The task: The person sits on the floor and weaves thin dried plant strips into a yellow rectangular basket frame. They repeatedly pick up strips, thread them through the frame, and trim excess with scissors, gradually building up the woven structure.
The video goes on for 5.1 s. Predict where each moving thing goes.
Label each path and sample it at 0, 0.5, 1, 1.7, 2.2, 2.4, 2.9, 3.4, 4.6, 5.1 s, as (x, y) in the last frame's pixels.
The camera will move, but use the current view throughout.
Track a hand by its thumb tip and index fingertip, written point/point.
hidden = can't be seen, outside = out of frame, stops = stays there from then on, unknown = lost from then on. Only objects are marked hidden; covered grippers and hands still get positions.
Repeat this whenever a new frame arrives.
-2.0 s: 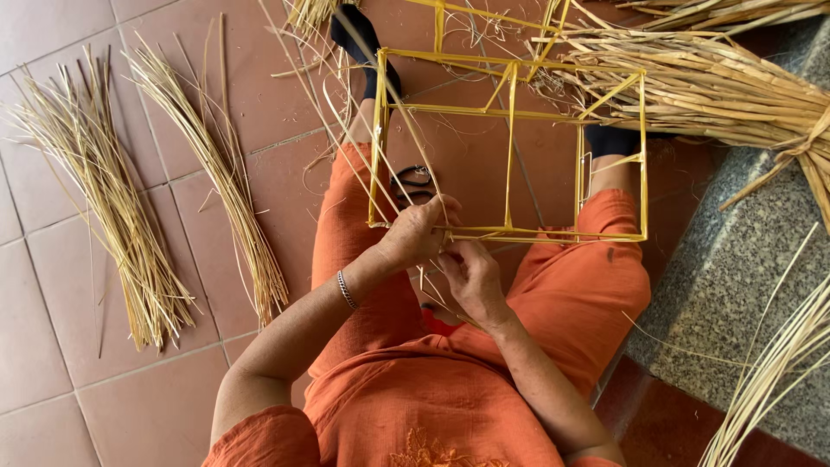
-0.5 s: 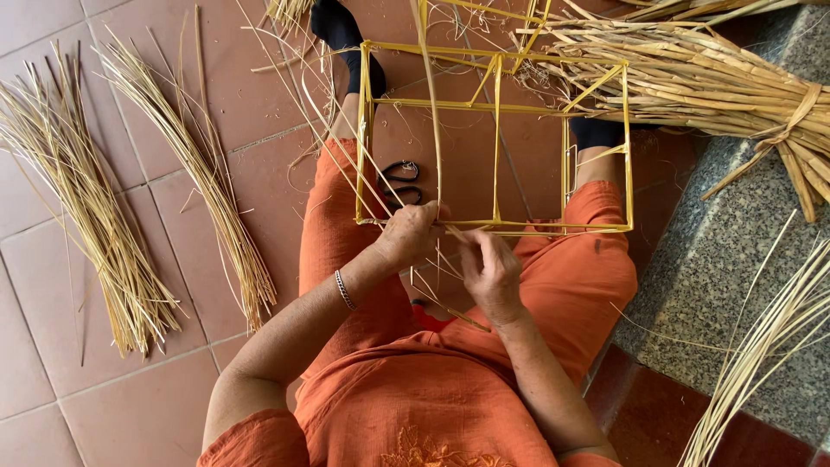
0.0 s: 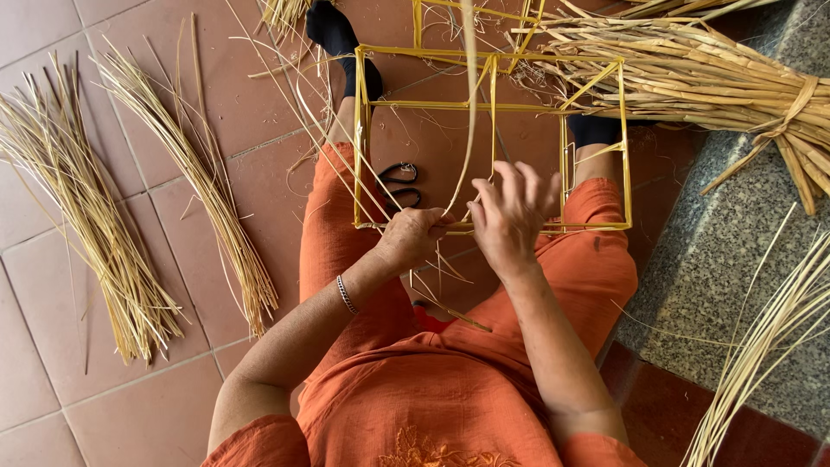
yellow rectangular basket frame: (493, 143) (501, 147) (504, 139) (510, 141) (510, 135) (497, 135) (494, 149) (501, 144) (508, 146) (508, 153)
flat tan weaving strip: (471, 114) (411, 133) hidden hidden hidden hidden (410, 138) (414, 130) (468, 222) (476, 183)
thin pale plant strip: hidden hidden hidden hidden outside (773, 423) (466, 160) (454, 149) (445, 133) (446, 147)
left hand: (446, 229)/(449, 223) (443, 228)/(444, 207) (451, 209)/(450, 189) (447, 206)/(444, 190) (450, 209)/(446, 190) (446, 214)/(440, 194) (444, 221)/(439, 186) (460, 226)/(456, 220) (459, 192)/(455, 192) (464, 217)/(458, 198)
right hand: (474, 202)/(481, 194) (458, 251)/(463, 255) (673, 317)/(674, 317) (746, 411)/(745, 412) outside outside (473, 256)/(469, 250) (463, 243)/(458, 241) (502, 229)/(492, 237) (495, 223)/(481, 231)

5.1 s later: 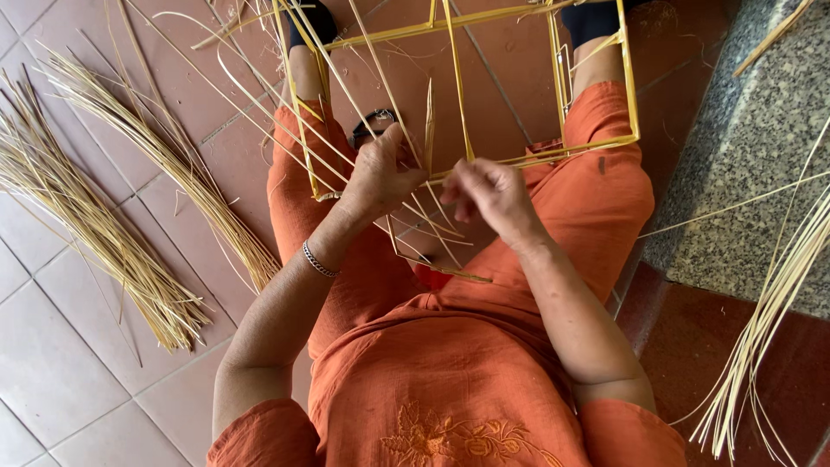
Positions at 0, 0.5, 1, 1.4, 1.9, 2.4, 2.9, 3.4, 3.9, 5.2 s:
yellow rectangular basket frame: (460, 84) (457, 79) (458, 74) (458, 75) (455, 75) (454, 72) (451, 70) (451, 77) (452, 78) (456, 60)
flat tan weaving strip: (429, 127) (409, 133) (410, 209) (413, 214) (440, 196) (388, 76) (399, 66) (414, 64) (418, 61) hidden
thin pale plant strip: (388, 91) (384, 76) (380, 76) (364, 84) (364, 87) (339, 93) (336, 85) (338, 95) (336, 94) hidden
thin pale plant strip: (733, 208) (733, 208) (733, 208) (733, 208) (733, 208) (733, 208) (733, 208) (733, 208) (733, 208) (751, 206)
left hand: (425, 168)/(414, 148) (422, 174)/(426, 161) (424, 172)/(427, 168) (424, 173)/(421, 170) (425, 169)/(421, 165) (425, 184)/(425, 164) (430, 177)/(426, 161) (431, 179)/(432, 177) (436, 178)/(437, 167) (434, 169)/(431, 156)
right hand: (456, 171)/(443, 181) (432, 194)/(429, 189) (430, 197)/(436, 196) (423, 198)/(421, 202) (451, 188)/(446, 184) (434, 201)/(438, 191) (445, 138)/(454, 142) (445, 204)/(457, 194) (451, 145)/(457, 138) (625, 239)/(627, 233)

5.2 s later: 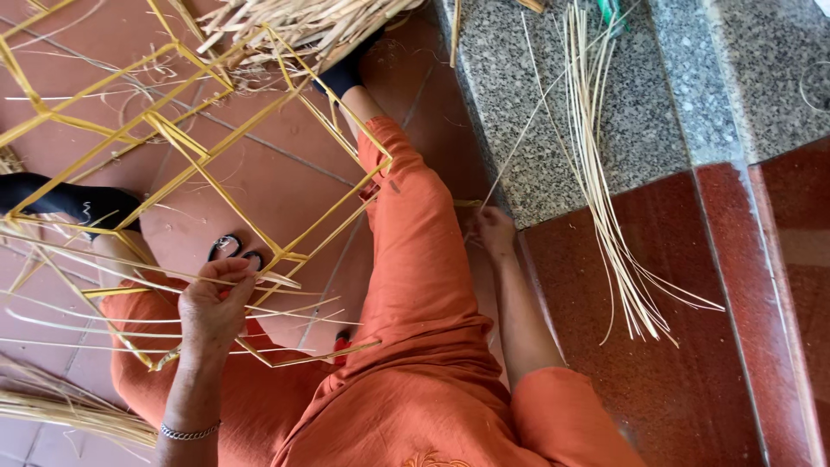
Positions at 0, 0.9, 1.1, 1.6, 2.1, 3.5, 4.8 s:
yellow rectangular basket frame: (207, 188) (221, 202) (210, 195) (207, 199) (225, 192) (210, 187) (214, 176)
flat tan weaving strip: hidden (157, 255) (144, 251) (140, 257) (88, 326) hidden hidden
thin pale plant strip: (521, 136) (163, 238) (160, 228) (114, 249) hidden hidden hidden
left hand: (254, 275)/(247, 267) (250, 283)/(234, 258) (249, 284)/(226, 259) (253, 294)/(237, 282) (22, 343)/(16, 350) (243, 264)/(237, 263) (233, 252)/(236, 253)
right hand: (475, 210)/(475, 204) (296, 287)/(294, 277) (295, 289)/(295, 279) (287, 290)/(283, 285) (299, 275)/(292, 267) (412, 216)/(410, 214) (604, 231)/(603, 241)

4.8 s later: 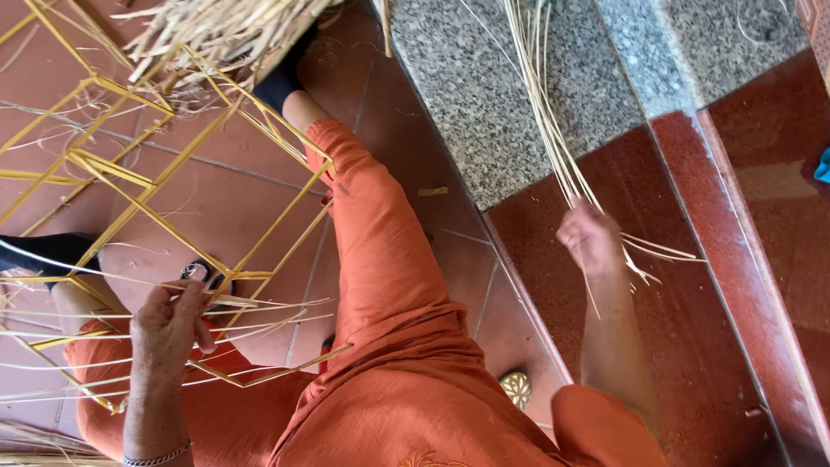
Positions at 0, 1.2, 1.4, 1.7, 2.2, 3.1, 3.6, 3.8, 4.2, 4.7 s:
yellow rectangular basket frame: (162, 214) (148, 244) (140, 251) (149, 248) (146, 250) (151, 252) (156, 249) (152, 247) (145, 247) (134, 252)
thin pale plant strip: hidden (97, 215) (105, 226) (114, 216) (118, 218) (91, 293) (128, 275) (109, 278) hidden hidden
left hand: (196, 288)/(201, 287) (197, 309)/(186, 297) (195, 308)/(180, 300) (205, 313)/(172, 291) (208, 316)/(128, 295) (198, 304)/(195, 307) (194, 302)/(200, 303) (196, 300)/(203, 305) (202, 301)/(207, 305) (214, 306)/(206, 306)
right hand: (573, 201)/(574, 212) (103, 234)/(100, 227) (115, 244)/(114, 239) (122, 224)/(119, 222) (120, 234)/(123, 226) (221, 300)/(220, 298) (284, 304)/(285, 303) (284, 311)/(283, 304) (240, 330)/(233, 318) (200, 291)/(201, 292)

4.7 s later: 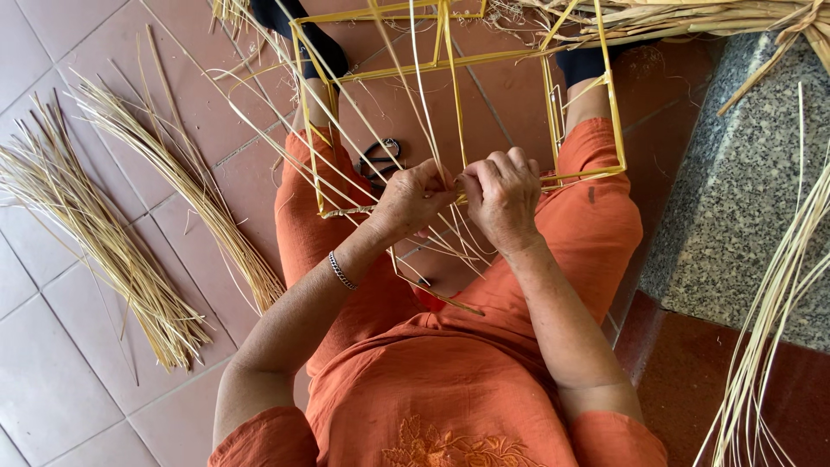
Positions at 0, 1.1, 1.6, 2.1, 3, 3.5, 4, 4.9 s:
yellow rectangular basket frame: (456, 104) (463, 83) (473, 96) (439, 125) (465, 102) (461, 87) (463, 85) (454, 97)
flat tan weaving strip: (412, 104) hidden hidden hidden (548, 53) (551, 35) (540, 30) (478, 58)
thin pale plant strip: (425, 104) hidden hidden hidden (586, 126) (589, 129) (581, 126) (504, 81)
left hand: (456, 193)/(448, 187) (423, 184)/(422, 179) (447, 195)/(448, 169) (438, 199)/(437, 191) (460, 195)/(468, 189) (464, 195)/(472, 189) (461, 189)/(468, 183) (457, 186)/(465, 186)
right hand: (464, 174)/(470, 177) (447, 221)/(461, 208) (611, 263)/(616, 258) (576, 265)/(582, 261) (408, 289)/(407, 288) (386, 214)/(386, 210) (379, 200)/(381, 193) (393, 204)/(396, 193)

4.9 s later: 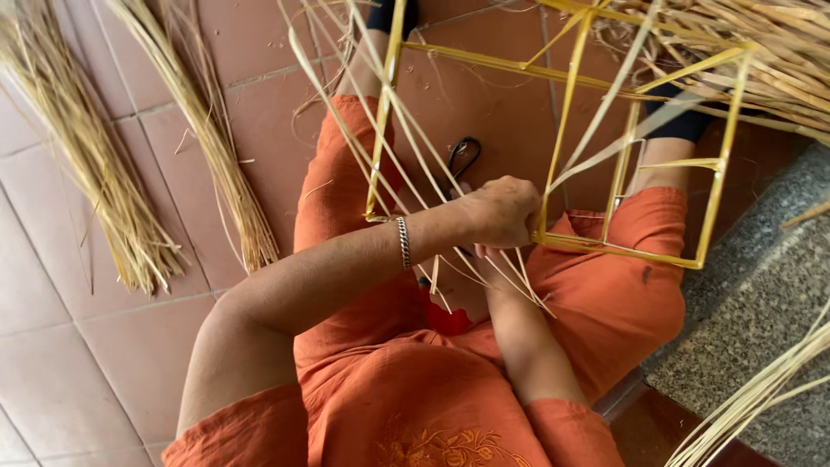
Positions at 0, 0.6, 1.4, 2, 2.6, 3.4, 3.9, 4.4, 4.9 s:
yellow rectangular basket frame: (560, 130) (547, 130) (538, 129) (540, 137) (539, 134) (537, 130) (533, 131) (527, 147) (528, 158)
black-handled scissors: (462, 175) (461, 181) (446, 241) (439, 263) (525, 332) (496, 312) (587, 379) (687, 409) (680, 422)
flat tan weaving strip: (610, 97) (598, 118) (579, 107) (597, 104) (635, 77) (637, 69) (599, 98) (460, 122) (497, 143)
thin pale plant strip: (629, 136) (616, 112) (602, 118) (612, 105) (670, 82) (664, 74) (623, 105) (501, 120) (508, 144)
left hand: (522, 230)/(530, 232) (508, 237)/(510, 240) (504, 231)/(500, 233) (506, 236)/(510, 236) (507, 233)/(515, 220) (514, 243)/(520, 224) (506, 230)/(508, 232) (499, 233)/(500, 230) (496, 232)/(497, 232)
right hand: (435, 214)/(441, 203) (433, 211)/(442, 196) (426, 210)/(437, 193) (436, 260)/(449, 241) (532, 400)/(533, 339) (478, 343)/(497, 291) (586, 402)/(596, 359) (665, 415)/(707, 422) (571, 373)/(570, 370)

